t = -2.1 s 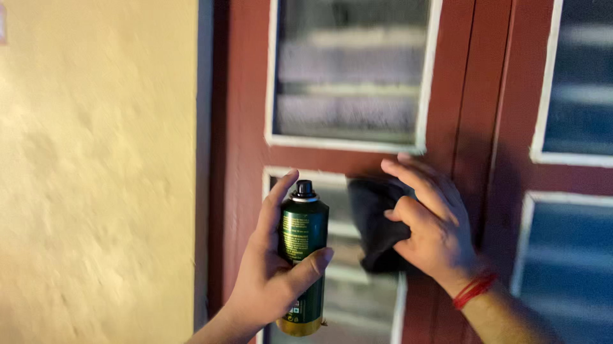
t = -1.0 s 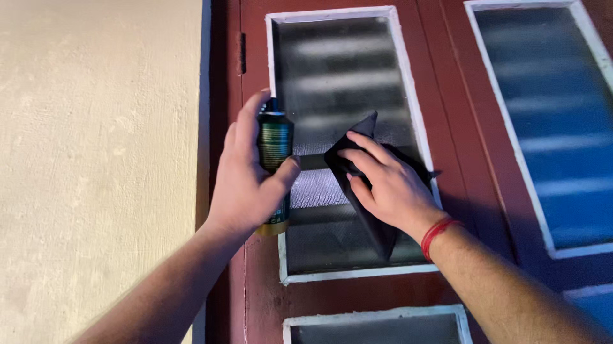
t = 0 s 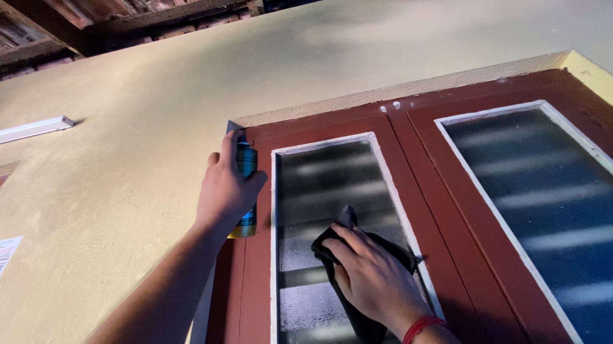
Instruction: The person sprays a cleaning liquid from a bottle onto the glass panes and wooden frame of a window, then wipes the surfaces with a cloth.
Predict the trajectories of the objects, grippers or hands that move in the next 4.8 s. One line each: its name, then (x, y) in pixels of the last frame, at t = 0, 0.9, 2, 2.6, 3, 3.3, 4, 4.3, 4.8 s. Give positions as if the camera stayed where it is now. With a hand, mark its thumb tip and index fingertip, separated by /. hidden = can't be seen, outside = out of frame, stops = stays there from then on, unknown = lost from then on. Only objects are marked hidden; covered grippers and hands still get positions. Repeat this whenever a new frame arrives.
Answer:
green spray can with gold base: (244, 189) (359, 168) (566, 147) (587, 142) (542, 199) (544, 218) (512, 173) (476, 136) (461, 136)
dark cleaning cloth: (362, 268) (421, 282) (517, 329) (572, 328) outside outside (582, 121) (570, 132) (566, 106)
left hand: (261, 177)/(233, 129) (376, 159)/(348, 105) (604, 132)/(550, 66) outside/(569, 60) (568, 171)/(508, 114) (568, 194)/(509, 134) (536, 156)/(497, 113) (493, 116)/(466, 83) (467, 115)/(442, 89)
right hand: (338, 267)/(327, 242) (432, 294)/(408, 270) outside outside outside outside (591, 99)/(583, 93) (537, 121)/(546, 94) (534, 94)/(540, 71)

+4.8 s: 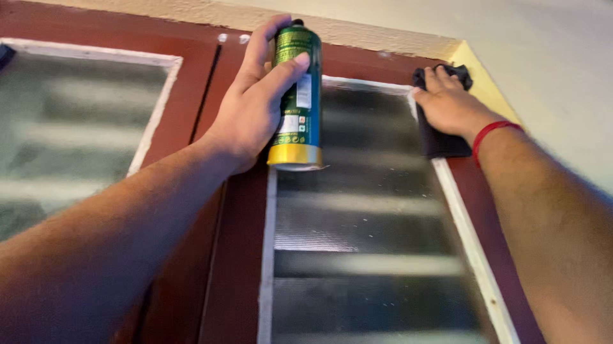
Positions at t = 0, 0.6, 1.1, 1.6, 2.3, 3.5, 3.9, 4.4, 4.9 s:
green spray can with gold base: (296, 98) (287, 129) (291, 129) (288, 141) (282, 150) (267, 154) (250, 168) (218, 206) (194, 201)
dark cleaning cloth: (441, 115) (425, 117) (431, 107) (398, 107) (396, 101) (268, 59) (359, 94) (270, 68) (250, 59)
left hand: (299, 66)/(286, 23) (295, 95)/(295, 47) (306, 96)/(301, 39) (299, 111)/(302, 67) (293, 119)/(298, 75) (276, 122)/(278, 72) (259, 137)/(265, 90) (236, 174)/(235, 120) (208, 169)/(219, 113)
right hand: (416, 92)/(431, 70) (381, 82)/(414, 67) (391, 75)/(416, 50) (369, 78)/(395, 68) (364, 72)/(391, 60) (271, 98)/(260, 84) (331, 73)/(345, 57) (249, 83)/(260, 58) (262, 76)/(249, 68)

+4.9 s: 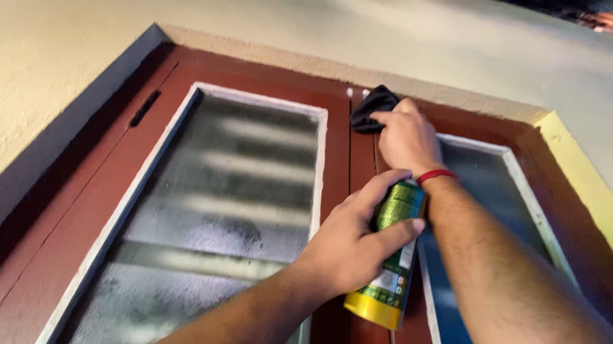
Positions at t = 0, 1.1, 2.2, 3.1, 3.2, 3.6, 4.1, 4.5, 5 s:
green spray can with gold base: (388, 253) (358, 242) (311, 177) (126, 158) (116, 155) (94, 168) (72, 178) (64, 176) (65, 180)
dark cleaning cloth: (375, 111) (389, 90) (356, 81) (276, 68) (305, 69) (239, 57) (268, 51) (212, 39) (205, 43)
left hand: (418, 230)/(409, 174) (377, 215)/(370, 165) (332, 146)/(317, 90) (134, 135)/(131, 74) (126, 131)/(120, 69) (95, 147)/(103, 85) (66, 154)/(90, 83) (56, 153)/(90, 83) (53, 154)/(96, 97)
right hand: (386, 127)/(371, 118) (376, 100)/(384, 96) (329, 93)/(345, 93) (240, 67)/(273, 82) (254, 63)/(298, 73) (203, 66)/(236, 59) (220, 47)/(274, 68) (203, 53)/(225, 49) (205, 63)/(217, 64)

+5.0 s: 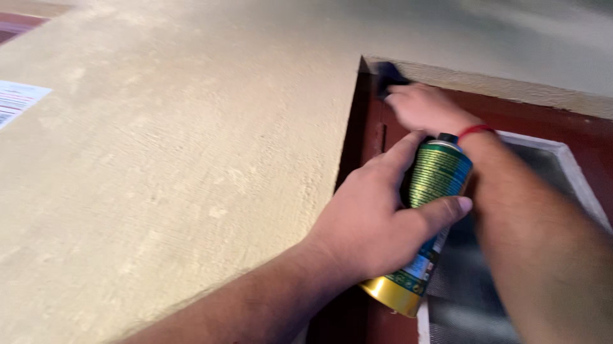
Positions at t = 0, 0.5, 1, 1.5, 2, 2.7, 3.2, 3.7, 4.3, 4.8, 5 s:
green spray can with gold base: (420, 226) (419, 233) (415, 228) (416, 226) (410, 224) (418, 220) (419, 215) (466, 181) (558, 203) outside (609, 181)
dark cleaning cloth: (391, 81) (367, 82) (421, 85) (398, 85) (470, 100) (378, 97) (390, 102) (510, 127) (531, 124) (604, 139) outside
left hand: (462, 206)/(423, 145) (462, 213)/(406, 139) (462, 210)/(411, 135) (461, 213)/(423, 138) (450, 207)/(409, 127) (462, 207)/(412, 124) (462, 198)/(418, 127) (511, 163)/(460, 97) (609, 189)/(544, 130) outside outside/(611, 159)
right hand: (392, 100)/(392, 100) (380, 104)/(368, 87) (416, 97)/(417, 101) (402, 101)/(395, 86) (490, 108)/(484, 98) (398, 113)/(388, 93) (381, 121)/(379, 118) (464, 139)/(457, 117) (530, 124)/(532, 118) (586, 137)/(586, 131) outside

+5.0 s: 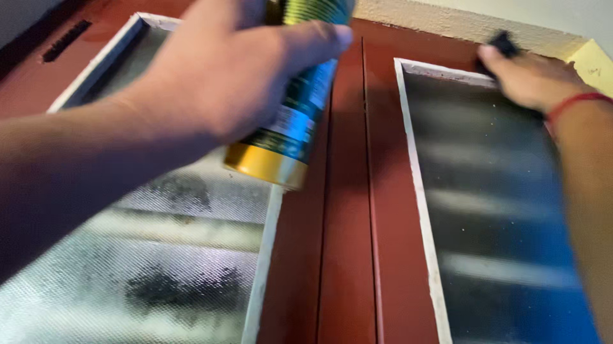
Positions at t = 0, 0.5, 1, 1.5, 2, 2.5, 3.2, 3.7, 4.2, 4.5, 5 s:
green spray can with gold base: (292, 81) (288, 81) (267, 85) (102, 40) outside outside outside outside outside outside outside
dark cleaning cloth: (505, 59) (528, 86) (478, 62) (393, 42) (355, 43) (192, 6) outside (161, 37) (120, 37) (102, 31) outside
left hand: (327, 43)/(305, 49) (339, 48)/outside (319, 41)/outside outside outside outside outside outside unknown
right hand: (489, 53)/(515, 60) (518, 88)/(530, 77) (466, 72)/(486, 39) (366, 58)/(375, 44) (256, 21)/(317, 1) (109, 33)/outside outside (76, 55)/(103, 23) (61, 59)/(55, 20) (37, 53)/(43, 5) outside

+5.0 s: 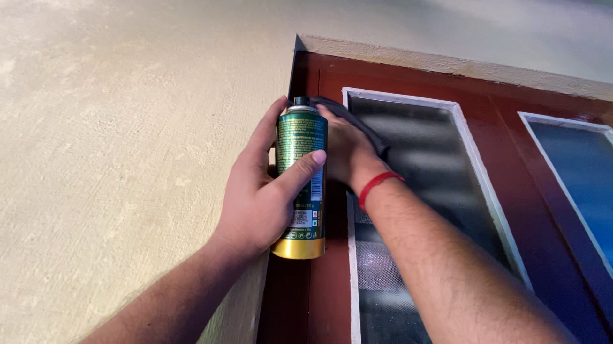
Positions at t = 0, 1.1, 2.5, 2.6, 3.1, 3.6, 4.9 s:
green spray can with gold base: (301, 180) (374, 142) (319, 150) (305, 171) (294, 179) (305, 181) (322, 123)
dark cleaning cloth: (352, 124) (451, 202) (403, 126) (402, 108) (403, 105) (389, 94) (403, 83)
left hand: (320, 154)/(284, 96) (399, 144)/(385, 89) (348, 139)/(328, 79) (331, 157)/(316, 90) (319, 171)/(300, 95) (328, 172)/(309, 92) (342, 110)/(330, 89)
right hand: (296, 143)/(284, 116) (432, 240)/(434, 204) (382, 150)/(392, 155) (369, 117)/(376, 114) (363, 114)/(373, 109) (340, 108)/(348, 87) (369, 94)/(370, 86)

